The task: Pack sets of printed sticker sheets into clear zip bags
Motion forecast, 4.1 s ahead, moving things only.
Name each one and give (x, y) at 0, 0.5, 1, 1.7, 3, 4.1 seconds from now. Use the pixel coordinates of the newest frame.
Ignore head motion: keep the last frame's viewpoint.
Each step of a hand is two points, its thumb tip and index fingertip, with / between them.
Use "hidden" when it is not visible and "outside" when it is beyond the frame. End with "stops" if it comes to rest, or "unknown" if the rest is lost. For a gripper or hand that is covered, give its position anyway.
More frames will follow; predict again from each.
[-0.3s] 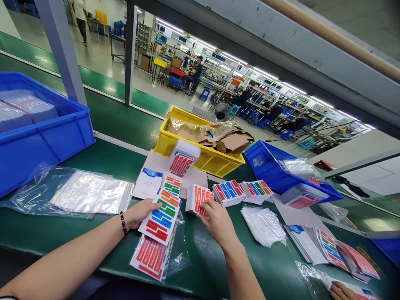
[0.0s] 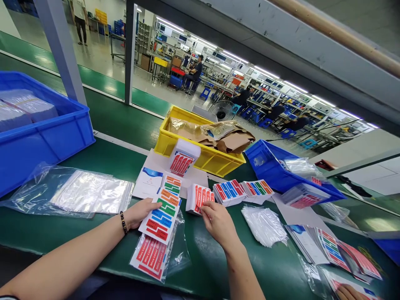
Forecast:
multicolour sticker sheet set: (161, 218) (161, 212) (158, 209) (182, 193) hidden hidden
red sticker sheet: (204, 200) (195, 197) (161, 206) (190, 192) (155, 239) (157, 236)
clear zip bag: (154, 252) (154, 252) (154, 252) (157, 244) (155, 240) (155, 236)
left hand: (167, 204)/(168, 205) (161, 196)/(168, 199) (161, 193)/(167, 201) (161, 219)/(162, 221) (165, 208)/(165, 203) (164, 216)/(165, 207)
right hand: (202, 210)/(199, 210) (197, 211)/(191, 203) (161, 221)/(155, 217) (197, 197)/(197, 194) (171, 216)/(168, 217) (167, 213)/(169, 213)

